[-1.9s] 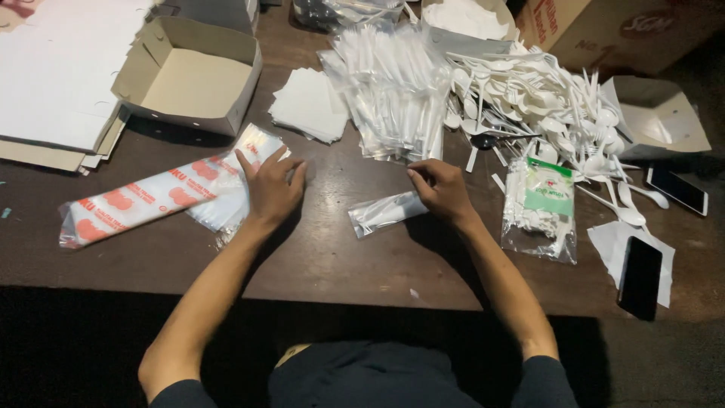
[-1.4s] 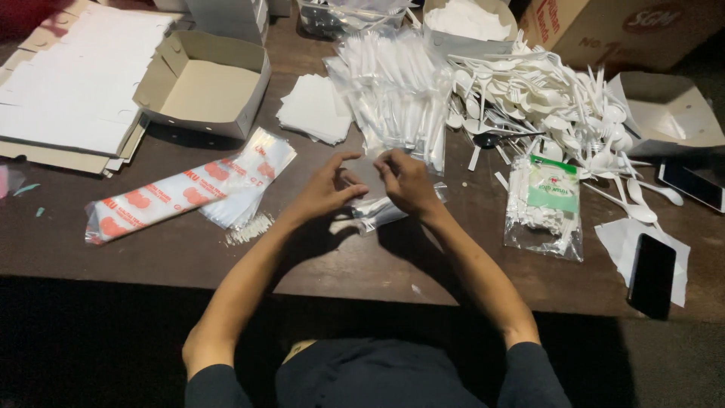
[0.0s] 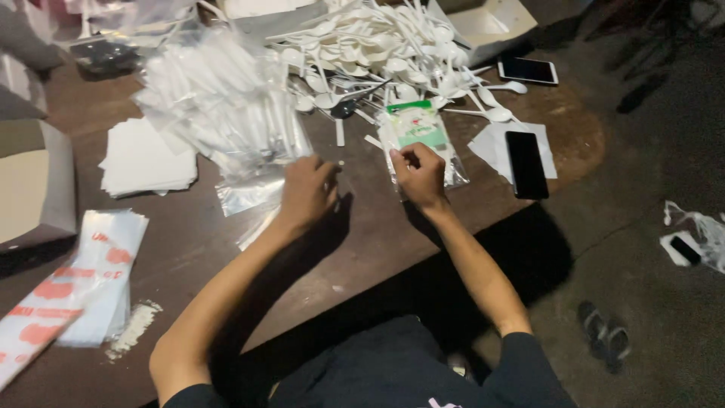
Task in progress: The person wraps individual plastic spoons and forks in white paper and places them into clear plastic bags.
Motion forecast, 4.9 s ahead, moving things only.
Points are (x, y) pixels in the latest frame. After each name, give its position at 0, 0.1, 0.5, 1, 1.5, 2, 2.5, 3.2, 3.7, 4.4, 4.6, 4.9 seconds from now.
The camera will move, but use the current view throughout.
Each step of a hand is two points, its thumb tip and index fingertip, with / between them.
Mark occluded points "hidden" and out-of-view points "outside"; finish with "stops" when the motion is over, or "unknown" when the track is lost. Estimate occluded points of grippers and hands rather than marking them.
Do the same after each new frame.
clear bag with paper-wrapped cutlery: (262, 227) (262, 227) (262, 227) (262, 227) (262, 227) (262, 227) (300, 206) (308, 206) (306, 209) (301, 208) (301, 223) (280, 236)
paper-wrapped toothpick: hidden hidden (450, 178) (455, 180) (461, 172) (456, 189) (369, 175) (323, 190) (313, 195) (304, 202) hidden hidden
left hand: (333, 184)/(335, 174) (378, 201)/(381, 177) (434, 205)/(441, 199) (439, 216)/(454, 179) (438, 214)/(450, 176) (437, 220)/(449, 201) (306, 199)/(303, 186) (294, 229)/(295, 221) (287, 225)/(294, 212) (281, 223)/(284, 202) (279, 216)/(251, 185) (274, 222)/(247, 184)
right hand: (390, 150)/(399, 156) (426, 163)/(431, 167) (454, 188)/(457, 183) (454, 182)/(453, 175) (463, 184)/(465, 190) (467, 198)/(468, 206) (392, 177)/(380, 173) (337, 184)/(328, 182) (323, 193)/(315, 160) (317, 198)/(316, 166) (312, 188)/(310, 153) (269, 199)/(264, 168)

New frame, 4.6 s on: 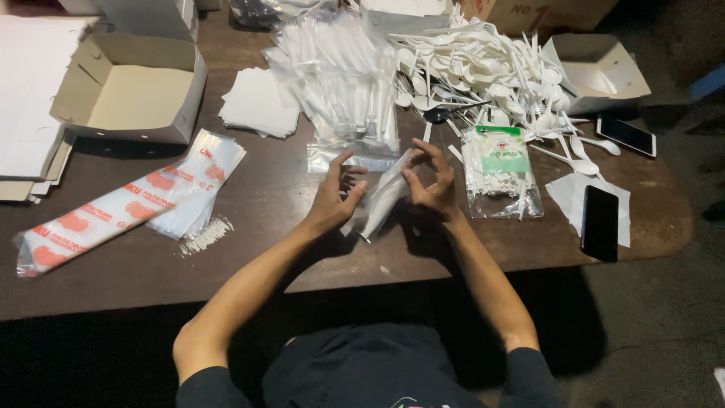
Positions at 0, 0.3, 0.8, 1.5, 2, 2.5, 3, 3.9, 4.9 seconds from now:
clear bag with paper-wrapped cutlery: (382, 197) (360, 202) (359, 192) (345, 190) (344, 200) (336, 200) stops
left hand: (365, 185)/(351, 150) (361, 188)/(350, 148) (360, 182)/(352, 154) (344, 168)/(336, 153) (346, 164)/(350, 158) (325, 151)/(329, 149) (327, 152)/(329, 149) (328, 155)/(345, 161) (325, 152)/(341, 159)
right hand: (403, 170)/(416, 138) (369, 165)/(380, 135) (368, 161)/(370, 155) (349, 175)/(352, 153) (343, 191)/(346, 177) (341, 195)/(352, 197) (335, 206)/(343, 202) (331, 205)/(340, 183) (341, 191)/(348, 194)

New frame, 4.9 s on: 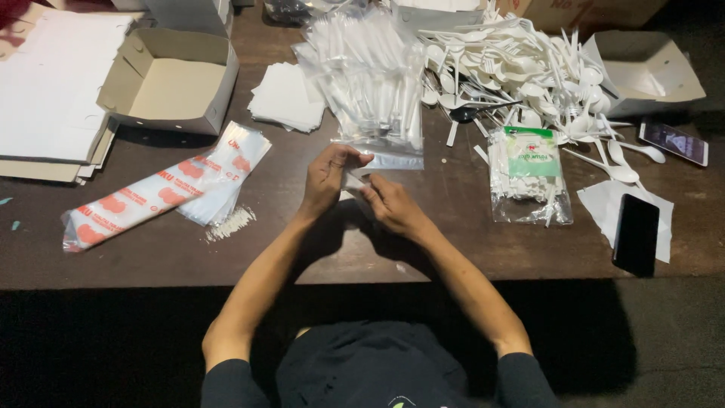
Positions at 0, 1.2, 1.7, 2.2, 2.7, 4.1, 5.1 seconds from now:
clear bag with paper-wrapped cutlery: (356, 193) (363, 185) (371, 90) (367, 51) (374, 62) hidden hidden
empty clear plastic bag: (385, 159) (385, 159) (385, 159) (385, 159) (385, 159) (382, 170) (389, 223)
left hand: (346, 148)/(362, 155) (363, 144)/(356, 134) (361, 150)/(361, 139) (360, 150)/(362, 142) (364, 153)/(362, 147) (352, 174)/(332, 142) (400, 204)/(399, 188)
right hand: (360, 188)/(367, 191) (371, 182)/(373, 173) (384, 87)/(387, 78) (370, 44)/(375, 43) (381, 62)/(389, 57) (423, 169)/(430, 155) (417, 179)/(428, 151)

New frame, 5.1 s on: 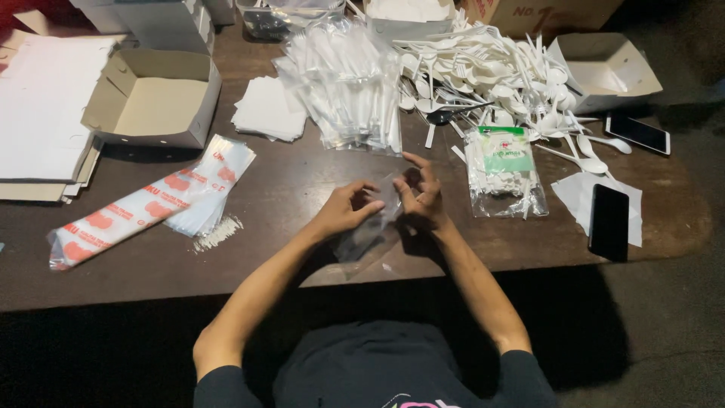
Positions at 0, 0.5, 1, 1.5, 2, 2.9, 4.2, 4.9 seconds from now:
empty clear plastic bag: (374, 224) (366, 214) (361, 218) (363, 213) (361, 203) (378, 190) (359, 195) (359, 195)
white plastic spoon: (578, 161) (578, 161) (578, 161) (578, 161) (578, 161) (578, 161) (567, 151) (539, 142)
left hand: (383, 205)/(381, 190) (370, 185)/(372, 190) (372, 188)/(371, 187) (365, 187)/(369, 169) (369, 193)/(365, 181) (367, 189)/(366, 174) (493, 208)/(496, 179) (479, 189)/(479, 180)
right hand: (397, 180)/(405, 153) (384, 185)/(394, 190) (388, 182)/(400, 197) (385, 183)/(384, 186) (395, 174)/(391, 182) (399, 198)/(401, 187) (556, 165)/(567, 151) (538, 141)/(540, 134)

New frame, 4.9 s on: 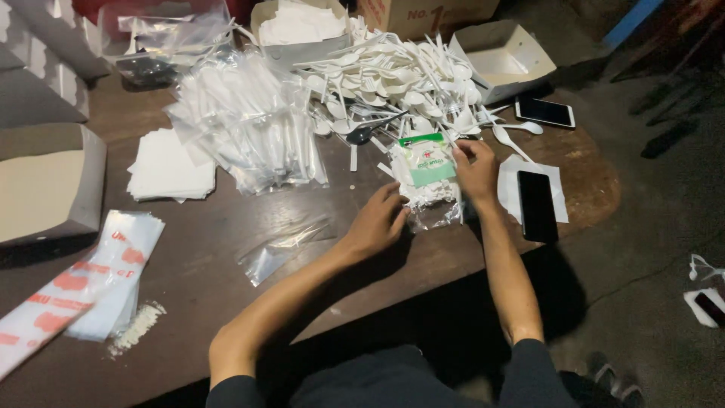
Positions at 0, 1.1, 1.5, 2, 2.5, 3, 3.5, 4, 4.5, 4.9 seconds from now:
empty clear plastic bag: (285, 248) (283, 235) (285, 228) (262, 243) stops
white plastic spoon: (457, 148) (345, 229) (345, 230) (365, 226) stops
white plastic fork: hidden hidden hidden hidden hidden (469, 132) (450, 169) (323, 225) (311, 281) (322, 268)
left hand: (408, 212)/(407, 202) (275, 229)/(274, 226) (283, 220)/(278, 209) (418, 227)/(418, 202) (429, 230)/(426, 205) (429, 231)/(427, 207) (422, 213)/(415, 187) (329, 221)/(328, 201) (306, 235)/(301, 224) (299, 235)/(292, 225)
right hand: (454, 149)/(455, 142) (349, 226)/(351, 221) (347, 219)/(349, 211) (461, 159)/(463, 158) (463, 144)/(465, 138) (462, 140)/(464, 139) (441, 155)/(446, 158) (310, 218)/(321, 217) (297, 256)/(288, 224) (306, 241)/(302, 228)

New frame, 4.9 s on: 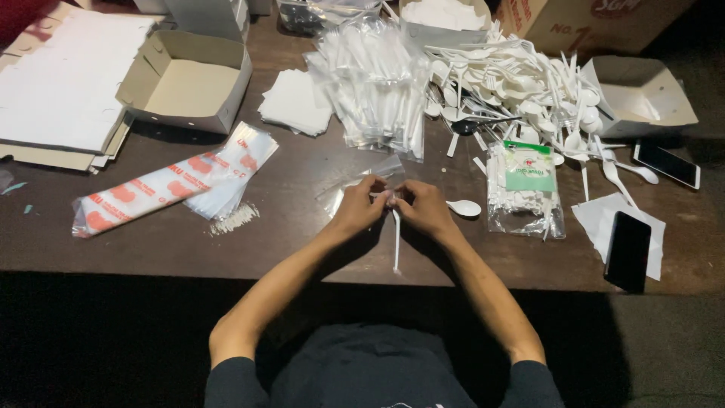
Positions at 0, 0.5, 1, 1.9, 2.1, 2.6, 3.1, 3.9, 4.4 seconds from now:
empty clear plastic bag: (357, 184) (357, 184) (357, 184) (357, 184) (357, 184) (357, 184) (363, 170) (338, 189) (338, 189)
white plastic spoon: (452, 206) (452, 206) (410, 200) (407, 205) stops
white plastic fork: (397, 231) (404, 200) (396, 191) (408, 204) stops
white paper napkin: hidden hidden hidden hidden hidden hidden (291, 98) (287, 94) (296, 114)
left hand: (389, 193)/(386, 183) (397, 208)/(393, 202) (388, 199)/(384, 194) (398, 211)/(396, 207) (398, 210)/(393, 207) (397, 214)/(394, 206) (353, 170)/(351, 168) (322, 171)/(319, 172) (321, 172)/(319, 168)
right hand: (393, 201)/(393, 189) (416, 181)/(423, 174) (417, 206)/(419, 199) (428, 195)/(419, 178) (432, 194)/(419, 182) (421, 198)/(414, 186) (386, 159)/(390, 157) (325, 130)/(320, 126) (333, 133)/(334, 126)

